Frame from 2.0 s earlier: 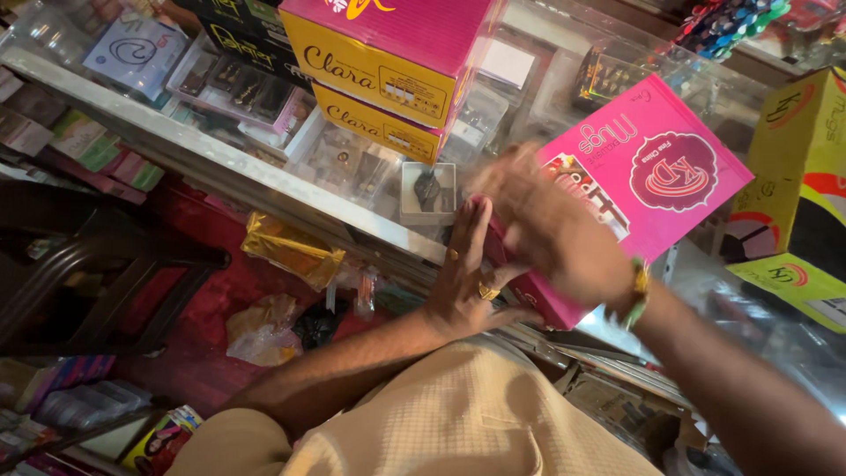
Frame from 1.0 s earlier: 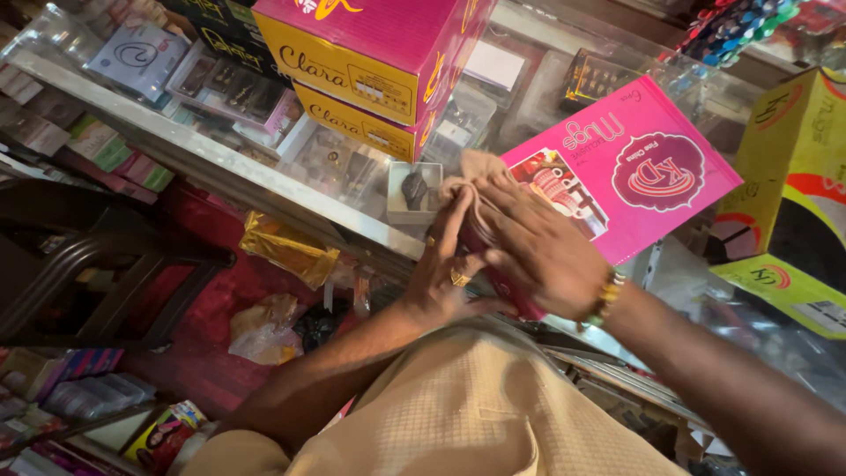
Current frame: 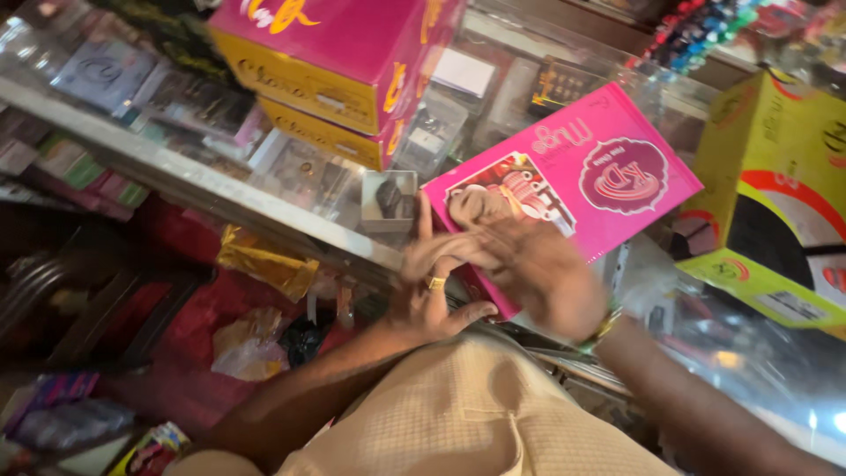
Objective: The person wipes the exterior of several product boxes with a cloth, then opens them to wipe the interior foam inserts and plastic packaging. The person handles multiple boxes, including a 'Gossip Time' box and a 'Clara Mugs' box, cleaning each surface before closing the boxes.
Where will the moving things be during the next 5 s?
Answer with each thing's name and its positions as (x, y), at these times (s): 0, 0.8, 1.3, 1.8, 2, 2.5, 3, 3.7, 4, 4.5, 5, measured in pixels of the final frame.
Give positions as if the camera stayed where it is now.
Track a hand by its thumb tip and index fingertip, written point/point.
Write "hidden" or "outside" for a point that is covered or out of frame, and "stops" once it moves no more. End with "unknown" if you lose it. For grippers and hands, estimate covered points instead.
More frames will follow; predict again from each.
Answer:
pink KD mugs box: (562, 198) (567, 205) (567, 209) (567, 204) (571, 203) (577, 202) (573, 198) (580, 194) (575, 195) (579, 201) (547, 205)
tan wiping cloth: (473, 231) (580, 96) (593, 120) (542, 122) (500, 197) (490, 152) (481, 149) (636, 146) (627, 166) (635, 167) (653, 132)
left hand: (498, 310)/(466, 238) (493, 305)/(472, 244) (488, 296)/(472, 250) (494, 300)/(472, 251) (493, 296)/(477, 248) (497, 299)/(481, 247) (519, 311)/(487, 239) (516, 310)/(495, 231) (516, 313)/(497, 235) (518, 327)/(507, 243) (479, 317)/(520, 273)
right hand: (507, 273)/(493, 237) (551, 157)/(551, 131) (566, 166)/(566, 139) (523, 173)/(511, 120) (540, 237)/(513, 207) (518, 163)/(499, 133) (504, 151)/(488, 143) (608, 175)/(615, 131) (637, 187)/(639, 151) (662, 182)/(656, 150) (661, 151)/(677, 143)

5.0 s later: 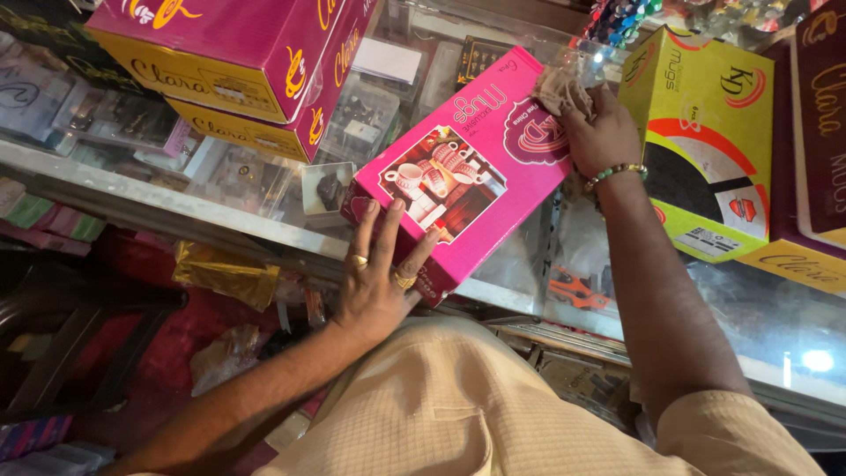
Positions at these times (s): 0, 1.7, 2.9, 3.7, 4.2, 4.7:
pink KD mugs box: (469, 175) (439, 107) (414, 134) (420, 132) (427, 147) (419, 130)
tan wiping cloth: (563, 93) (354, 189) outside (388, 223) (482, 191) (462, 239)
left hand: (420, 290)/(435, 237) (411, 216)/(302, 140) (352, 173)/(306, 140) (348, 172)/(305, 154) (363, 178)/(332, 172) (363, 177)/(330, 174)
right hand: (572, 110)/(588, 101) (413, 227)/(396, 195) (460, 47)/(460, 4) (454, 199)/(449, 160) (464, 212)/(492, 177) (468, 206)/(490, 175)

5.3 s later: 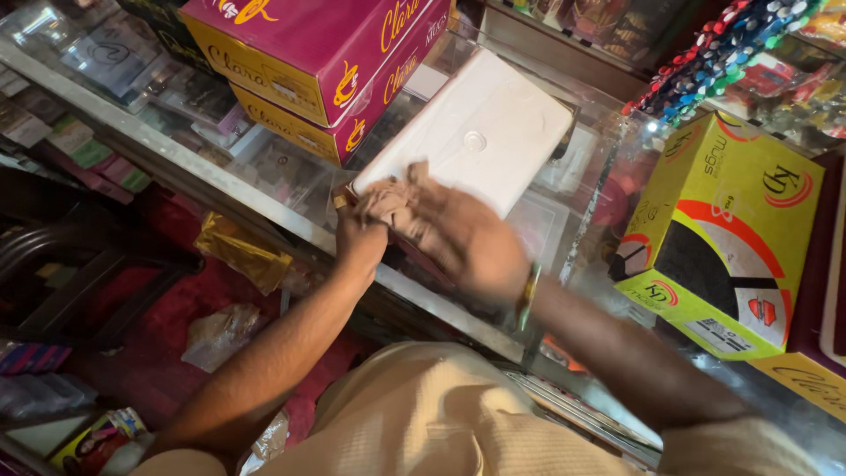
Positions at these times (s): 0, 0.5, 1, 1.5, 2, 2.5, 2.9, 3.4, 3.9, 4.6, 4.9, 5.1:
pink KD mugs box: (463, 159) (463, 167) (467, 170) (467, 160) (532, 142) (520, 223) (506, 224) (501, 221) (494, 221) stops
tan wiping cloth: (394, 201) (417, 163) (421, 192) (394, 188) (595, 138) (509, 190) (585, 150) (587, 162) (547, 143) (371, 185) (583, 152) (388, 173)
left hand: (393, 195)/(381, 178) (395, 197)/(373, 178) (382, 190)/(369, 184) (389, 185)/(369, 171) (473, 221)/(426, 129) (434, 300)/(456, 303) (427, 316)/(423, 254) (432, 297)/(399, 236) (417, 298)/(388, 234) (402, 296)/(381, 236) stops
right hand: (448, 212)/(438, 181) (462, 163)/(445, 147) (469, 203)/(445, 169) (441, 251)/(418, 212) (611, 201)/(584, 165) (513, 217)/(493, 193) (541, 166)/(554, 141) (533, 170)/(558, 144) (509, 179)/(515, 137) (410, 239)/(404, 211) (533, 176)/(548, 156) (414, 235)/(413, 206)

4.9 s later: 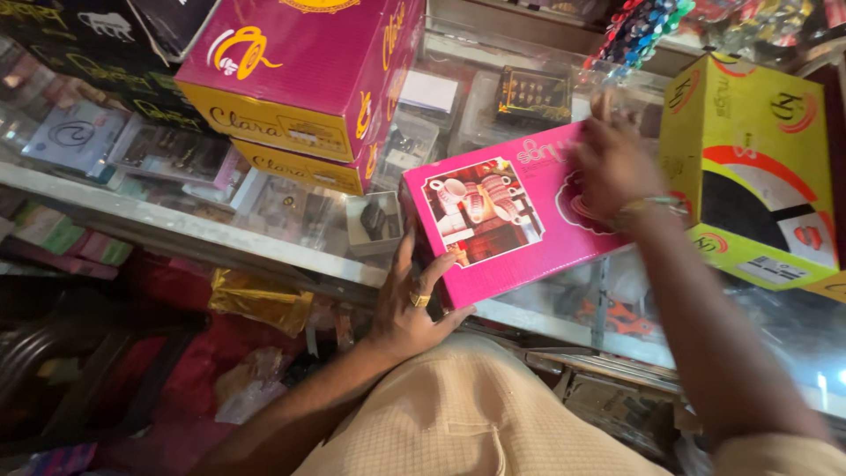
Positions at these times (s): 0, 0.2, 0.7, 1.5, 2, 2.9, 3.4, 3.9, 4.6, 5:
tan wiping cloth: (605, 119) (415, 188) (452, 182) (497, 202) stops
smartphone: hidden hidden hidden hidden hidden (798, 350) (779, 341) (789, 345) (797, 347) (806, 351)
left hand: (470, 311)/(448, 254) (472, 311)/(445, 253) (470, 306)/(449, 252) (502, 326)/(501, 264) (519, 369)/(536, 336) (655, 425)/(704, 391) (732, 425)/(786, 394) (726, 423)/(779, 391) (693, 425)/(736, 392) (658, 410)/(690, 378)
right hand: (563, 155)/(570, 131) (460, 244)/(451, 215) (484, 230)/(471, 194) (537, 402)/(548, 419) (493, 387)/(495, 388) (815, 407)/(803, 391) (814, 402)/(821, 403) outside/(823, 397) (830, 388)/(826, 390) outside

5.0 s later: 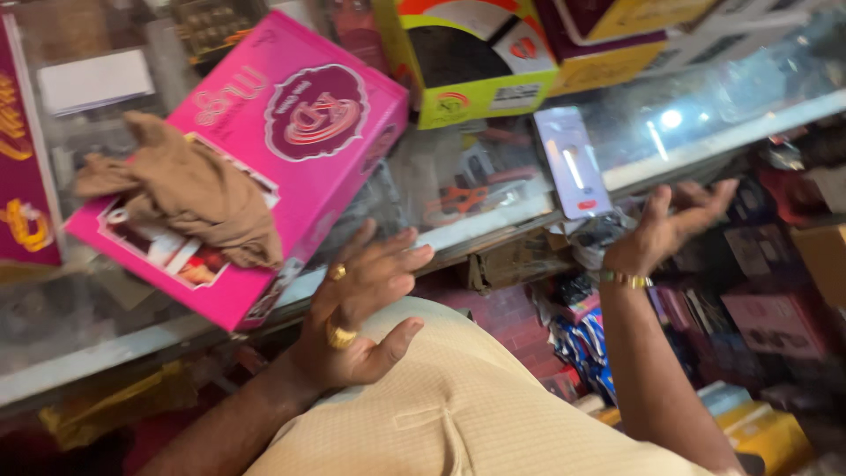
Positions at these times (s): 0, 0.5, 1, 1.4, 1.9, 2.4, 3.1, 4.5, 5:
pink KD mugs box: (245, 172) (245, 172) (271, 169) (297, 174) (282, 139) (279, 140) (256, 151) (267, 132) (291, 132)
tan wiping cloth: (192, 193) (181, 175) (264, 60) (369, 91) (120, 196) (141, 251) (300, 29) (233, 212) (252, 214)
left hand: (420, 317)/(402, 284) (234, 307)/(80, 258) (199, 278)/(117, 235) (159, 239)/(123, 206) (246, 258)/(140, 198) (260, 274)/(57, 254) (185, 245)/(88, 224) (141, 214)/(141, 201) (167, 210)/(174, 193)
right hand: (645, 184)/(702, 173) (198, 218)/(172, 118) (241, 142)/(229, 110) (350, 97)/(359, 57) (254, 189)/(208, 161) (244, 274)/(203, 250) (299, 99)/(288, 67) (297, 205)/(254, 188) (313, 193)/(279, 171)

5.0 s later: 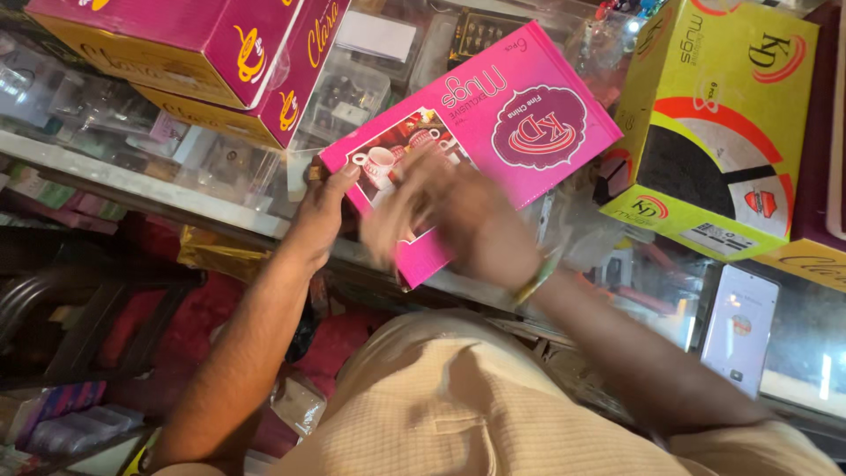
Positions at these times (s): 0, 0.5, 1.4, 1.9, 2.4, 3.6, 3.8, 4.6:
pink KD mugs box: (471, 153) (468, 160) (458, 177) (460, 200) (446, 176) (411, 122) (410, 117) (414, 106)
tan wiping cloth: (403, 205) (359, 211) (561, 93) (519, 172) (498, 56) (326, 217) (538, 27) (312, 219)
left hand: (350, 169)/(358, 156) (329, 166)/(353, 159) (367, 223)/(378, 213) (399, 261)/(367, 233) (386, 244)/(332, 209) (368, 215)/(364, 199) (367, 217)/(354, 198) (373, 213)/(371, 189)
right hand: (460, 216)/(446, 185) (419, 256)/(399, 229) (542, 105)/(555, 79) (540, 142)/(527, 166) (536, 75)/(522, 46) (398, 243)/(384, 215) (518, 49)/outside (386, 221)/(369, 193)

